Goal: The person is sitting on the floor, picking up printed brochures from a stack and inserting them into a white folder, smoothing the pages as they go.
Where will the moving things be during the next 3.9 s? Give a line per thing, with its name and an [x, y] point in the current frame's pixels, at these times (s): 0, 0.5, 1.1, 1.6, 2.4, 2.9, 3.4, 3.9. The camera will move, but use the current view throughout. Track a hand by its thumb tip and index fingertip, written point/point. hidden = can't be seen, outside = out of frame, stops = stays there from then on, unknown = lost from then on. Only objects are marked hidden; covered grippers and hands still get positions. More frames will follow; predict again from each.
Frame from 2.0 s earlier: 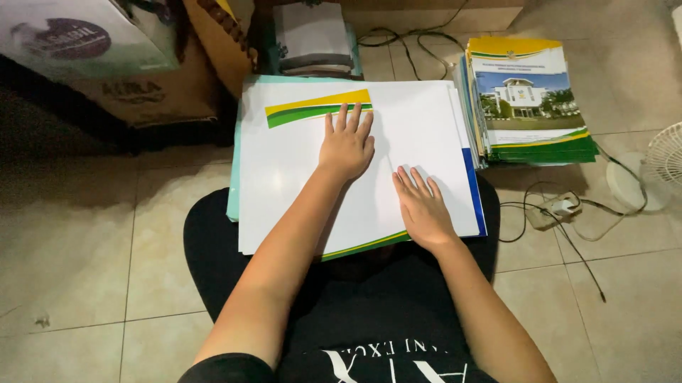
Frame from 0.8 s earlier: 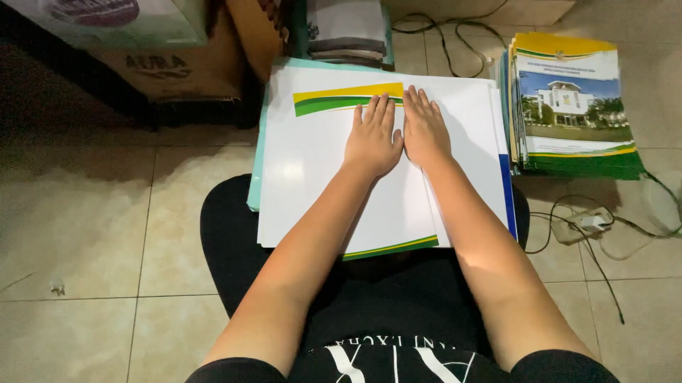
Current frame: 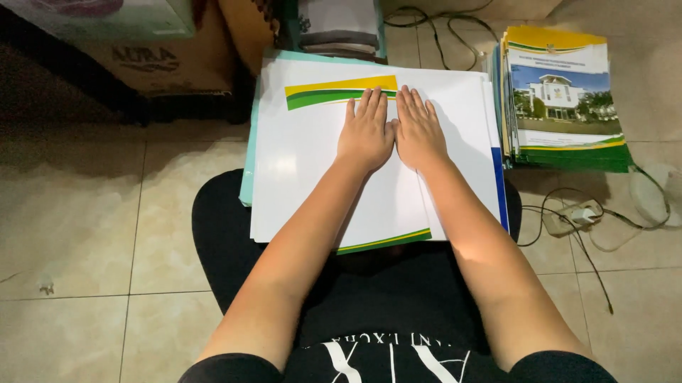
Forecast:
left hand: [390, 122]/[383, 96] [389, 123]/[384, 97] [387, 126]/[383, 100] [385, 125]/[383, 100] [382, 122]/[383, 98] [384, 119]/[384, 94] [404, 109]/[402, 85] [390, 131]/[388, 102]
right hand: [395, 119]/[398, 94] [401, 140]/[405, 114] [395, 129]/[401, 102] [396, 137]/[404, 111] [401, 150]/[406, 125] [402, 131]/[404, 108] [416, 200]/[419, 173] [416, 200]/[418, 173]

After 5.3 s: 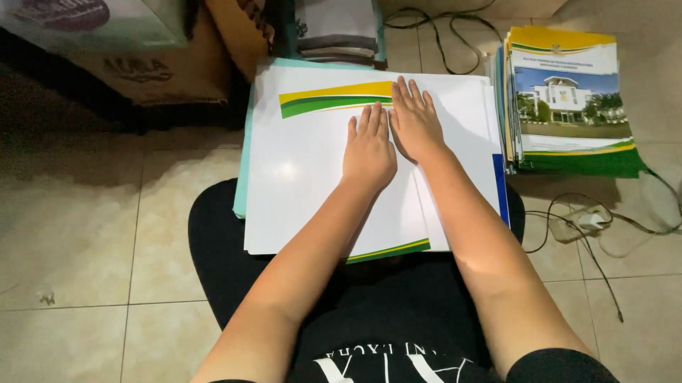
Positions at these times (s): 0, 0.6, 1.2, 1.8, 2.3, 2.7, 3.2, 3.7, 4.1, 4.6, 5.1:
white folder with yellow and green stripes: [360, 171] [359, 177] [355, 181] [357, 177] [355, 175] [349, 184] [351, 184] [346, 178] [353, 177] stops
left hand: [385, 142]/[382, 111] [400, 108]/[394, 83] [387, 127]/[376, 106] [374, 133]/[370, 103] [382, 127]/[370, 100] [380, 109]/[377, 84] [367, 109]/[370, 91] [377, 128]/[377, 99] [376, 128]/[372, 106] [374, 127]/[374, 101] [377, 121]/[373, 102]
right hand: [392, 110]/[394, 86] [414, 232]/[419, 202] [386, 125]/[385, 98] [399, 165]/[400, 138] [393, 154]/[394, 127] [411, 223]/[415, 191] [381, 115]/[377, 86] [406, 210]/[412, 180] [379, 114]/[383, 87] [407, 206]/[413, 176] [380, 114]/[383, 88]

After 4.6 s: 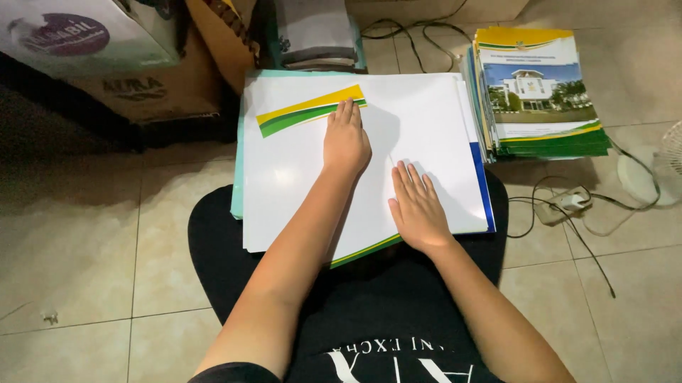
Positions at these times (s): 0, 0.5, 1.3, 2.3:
white folder with yellow and green stripes: [340, 174] [339, 175] [338, 175] [431, 91]
left hand: [356, 129]/[354, 105] [358, 123]/[354, 106] [374, 115]/[362, 89] [431, 188]/[429, 139]
right hand: [392, 199]/[395, 171] [360, 116]/[362, 93] [403, 222]/[409, 195] [466, 173]/[463, 178]

